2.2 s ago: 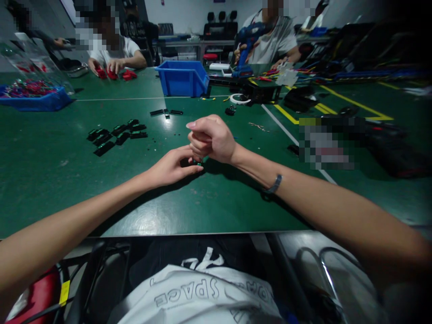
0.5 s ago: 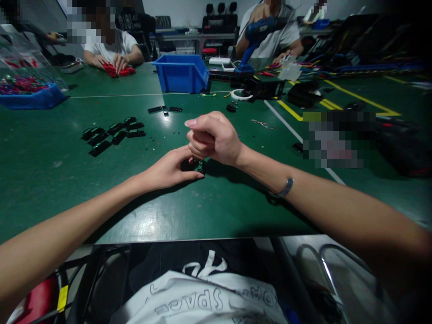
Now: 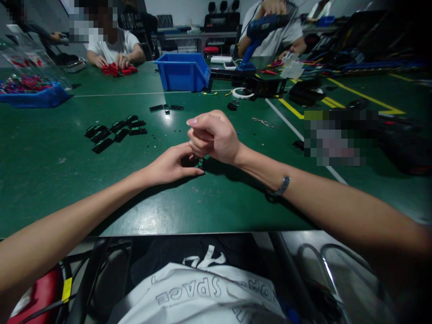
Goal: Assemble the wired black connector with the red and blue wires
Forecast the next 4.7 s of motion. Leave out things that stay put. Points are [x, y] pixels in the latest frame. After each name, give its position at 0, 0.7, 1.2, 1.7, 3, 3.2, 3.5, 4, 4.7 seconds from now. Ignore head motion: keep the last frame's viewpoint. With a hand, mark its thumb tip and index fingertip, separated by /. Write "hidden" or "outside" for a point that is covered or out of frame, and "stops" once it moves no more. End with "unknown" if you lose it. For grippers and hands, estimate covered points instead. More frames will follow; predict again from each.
small dark-handled screwdriver: [202, 145] [205, 143] [204, 143] [203, 143] [202, 144] [202, 144] [202, 145] [203, 147] [233, 136]
right hand: [184, 118]/[214, 132] [192, 109]/[218, 131] [189, 109]/[216, 128] [187, 109]/[213, 128] [185, 113]/[212, 131] [186, 109]/[210, 132] [189, 104]/[210, 134] [182, 115]/[204, 139] [222, 107]/[228, 110]

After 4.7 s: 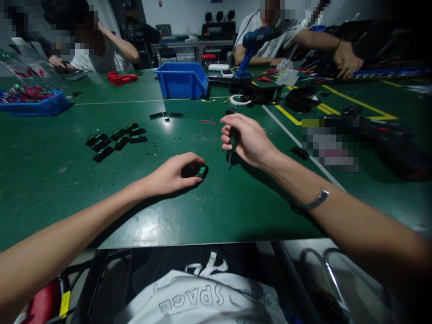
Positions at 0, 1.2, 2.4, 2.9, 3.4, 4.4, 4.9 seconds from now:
black connector housing with green circuit board: [202, 171] [195, 156] [195, 155] [196, 155] [193, 154] [195, 152] [195, 156]
left hand: [202, 180]/[207, 166] [195, 162]/[195, 156] [196, 159]/[195, 154] [196, 161]/[194, 157] [193, 156]/[195, 151] [192, 153]/[195, 154] [194, 149]/[188, 165]
right hand: [221, 118]/[227, 121] [202, 155]/[196, 145] [198, 161]/[193, 156] [197, 162]/[194, 159] [198, 154]/[197, 159] [198, 147]/[199, 163] [195, 157]/[199, 169]

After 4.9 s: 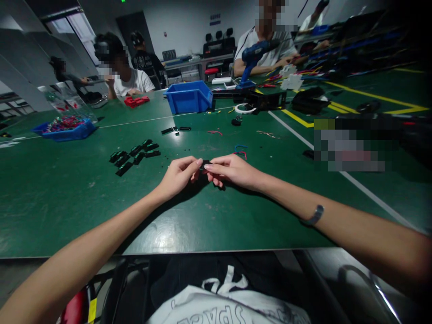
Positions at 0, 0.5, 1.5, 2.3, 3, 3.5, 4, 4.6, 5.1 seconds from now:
black connector housing with green circuit board: [205, 167] [203, 161] [214, 154] [210, 163] [216, 157] [213, 152] stops
small black plastic cover: [177, 132] [177, 132] [177, 132] [186, 109] [196, 142] [200, 145] [200, 142] [208, 144] [212, 145]
left hand: [203, 161]/[198, 176] [202, 166]/[200, 172] [178, 131]/[176, 130] [188, 115]/[189, 120] [196, 132]/[194, 147] [201, 134]/[201, 148] [200, 138]/[200, 144] [210, 143]/[207, 142] [211, 144]/[207, 142]
right hand: [205, 168]/[209, 179] [206, 162]/[209, 174] [214, 151]/[217, 159] [211, 156]/[212, 165] [215, 147]/[221, 161] [216, 146]/[218, 157] [216, 148]/[218, 157] [218, 144]/[220, 154] [219, 144]/[221, 156]

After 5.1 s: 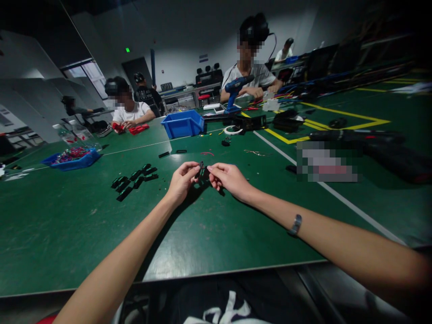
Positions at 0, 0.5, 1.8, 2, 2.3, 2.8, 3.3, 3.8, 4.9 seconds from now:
left hand: [200, 168]/[198, 165] [203, 171]/[203, 167] [205, 174]/[204, 168] [206, 173]/[204, 168] [207, 173]/[205, 168] [209, 175]/[209, 171] stops

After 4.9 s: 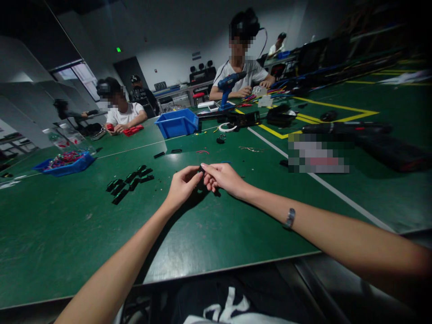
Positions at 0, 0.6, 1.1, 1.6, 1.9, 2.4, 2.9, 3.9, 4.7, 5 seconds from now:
left hand: [203, 174]/[204, 169] [195, 166]/[197, 181] [191, 162]/[191, 182] [194, 165]/[194, 181] [196, 165]/[197, 182] [195, 166]/[193, 184] [196, 167]/[196, 183] [195, 167]/[191, 183] stops

